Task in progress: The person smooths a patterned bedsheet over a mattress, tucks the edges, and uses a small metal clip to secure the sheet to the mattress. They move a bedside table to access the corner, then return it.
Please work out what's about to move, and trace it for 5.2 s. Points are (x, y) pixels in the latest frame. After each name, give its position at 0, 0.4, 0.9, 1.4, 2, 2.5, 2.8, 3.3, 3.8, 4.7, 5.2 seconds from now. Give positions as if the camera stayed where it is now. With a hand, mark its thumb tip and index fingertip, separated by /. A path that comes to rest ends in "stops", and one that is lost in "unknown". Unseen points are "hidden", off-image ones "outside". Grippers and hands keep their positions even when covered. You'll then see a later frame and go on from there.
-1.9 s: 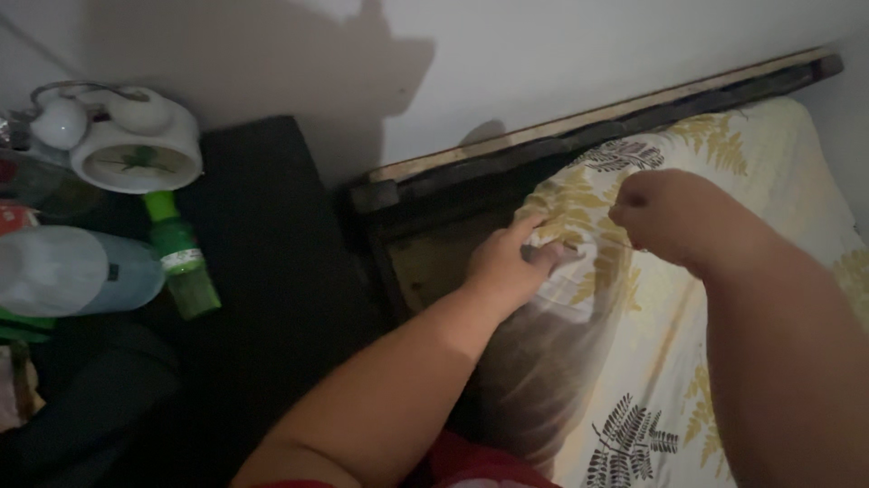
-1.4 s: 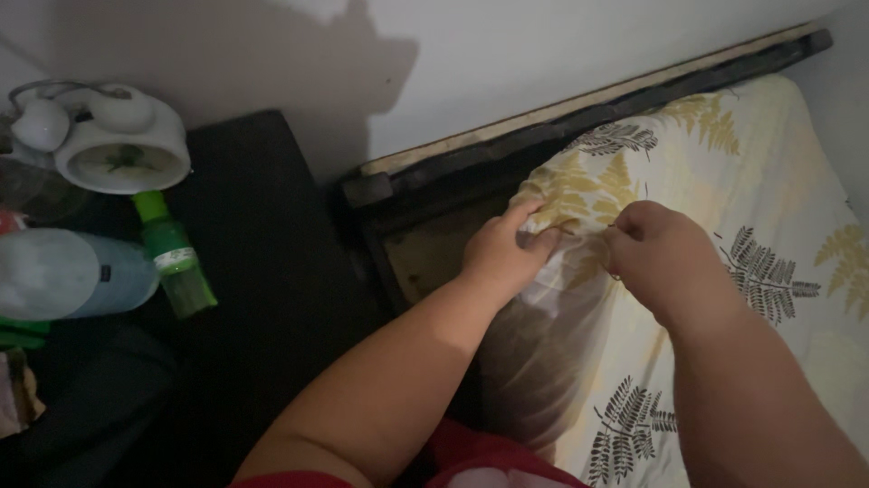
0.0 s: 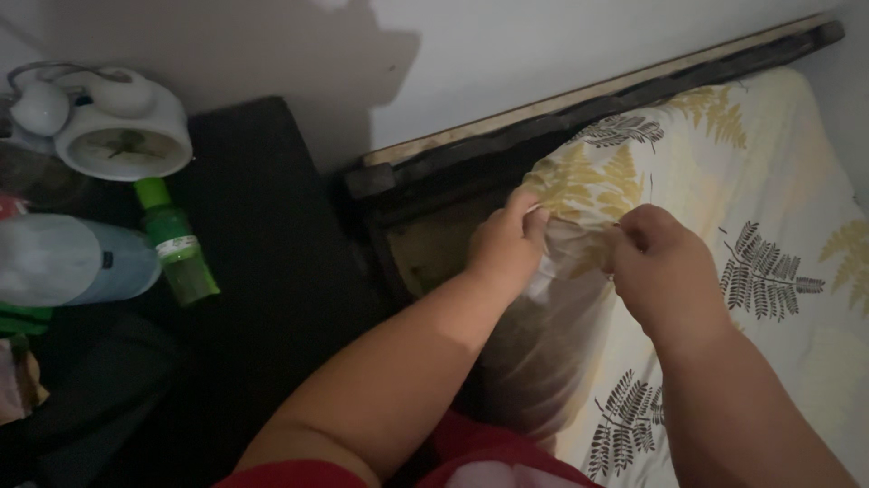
small metal clip: (607, 225) (613, 228) (604, 222) (605, 219) (598, 229) (585, 246) (584, 242) (592, 222) (590, 215) (575, 206) (574, 211)
left hand: (544, 211)/(536, 200) (520, 200)/(514, 204) (519, 225)/(534, 195) (528, 228)/(564, 201) (573, 229)/(551, 203) (563, 223)/(550, 203) (563, 222)/(550, 203) (563, 229)/(550, 208) (569, 233)/(557, 199) (581, 249)/(557, 200) (585, 260)/(555, 206)
right hand: (610, 235)/(617, 235) (615, 235)/(616, 238) (601, 233)/(610, 239) (605, 229)/(614, 223) (584, 252)/(598, 211) (580, 275)/(600, 226) (579, 270)/(600, 217) (577, 249)/(608, 195) (572, 241)/(604, 187) (573, 244)/(583, 187) (570, 246)/(579, 190)

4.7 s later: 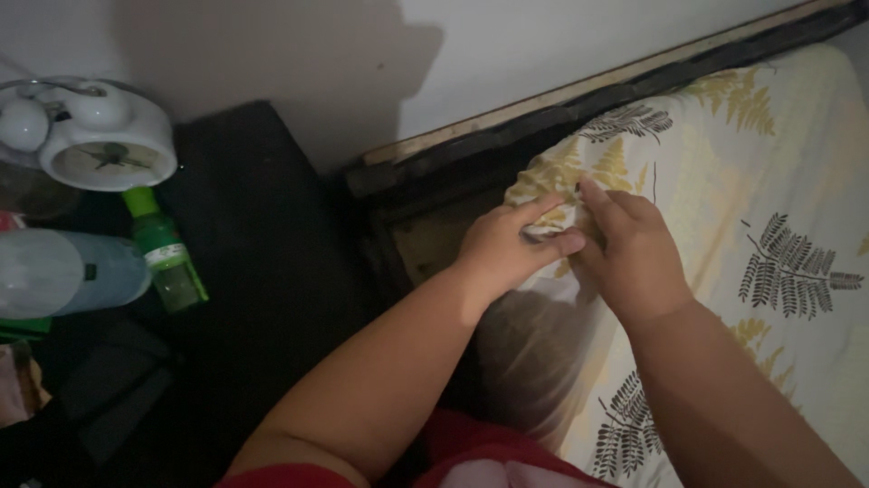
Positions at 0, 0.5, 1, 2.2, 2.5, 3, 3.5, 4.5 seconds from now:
mattress with fern-patterned bedsheet: (713, 274) (706, 280) (697, 277) (699, 278) (693, 281) (698, 281) stops
small metal clip: (577, 201) (576, 206) (578, 206) (565, 214) (559, 210) (563, 209) (562, 208) (567, 204)
left hand: (581, 246)/(559, 194) (585, 258)/(557, 200) (576, 253)/(557, 199) (573, 251)/(550, 205) (570, 249)/(555, 198) (569, 248)/(555, 202) (572, 243)/(554, 199) (560, 240)/(553, 204)
right hand: (574, 240)/(585, 181) (571, 242)/(581, 184) (572, 245)/(586, 188) (560, 247)/(573, 197) (562, 240)/(568, 193) (553, 239)/(580, 195) (556, 234)/(574, 192) (579, 194)/(580, 203)

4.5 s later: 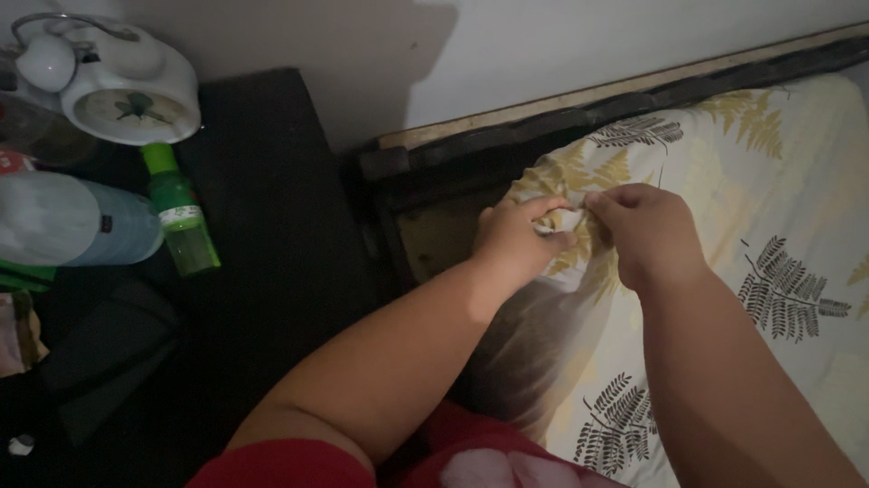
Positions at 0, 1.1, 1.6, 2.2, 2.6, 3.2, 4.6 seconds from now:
mattress with fern-patterned bedsheet: (713, 290) (709, 290) (704, 297) (682, 334) (700, 389) (699, 454) (635, 465)
left hand: (574, 243)/(567, 207) (565, 235)/(561, 202) (538, 209)/(489, 170) (471, 222)/(461, 191) (451, 270)/(443, 214) (505, 333)/(493, 313) (449, 352)/(438, 333)
right hand: (593, 198)/(594, 208) (583, 186)/(585, 196) (621, 278)/(610, 275) (635, 400)/(619, 401) (603, 487)/(591, 487) outside outside

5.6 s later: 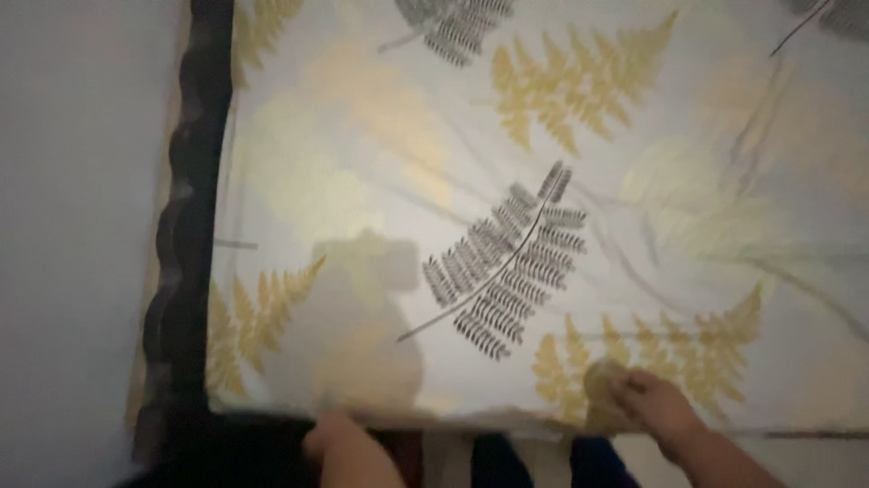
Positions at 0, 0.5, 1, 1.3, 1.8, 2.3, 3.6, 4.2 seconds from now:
mattress with fern-patterned bedsheet: (543, 217) (610, 20) stops
left hand: (328, 417)/(325, 423) (417, 336)/(417, 336) (464, 277)/(467, 280) (498, 239)/(501, 244) (632, 145)/(628, 151) (802, 161)/(792, 170) outside outside
right hand: (616, 387)/(617, 392) (670, 365)/(665, 366) outside/(861, 290) outside outside outside outside outside

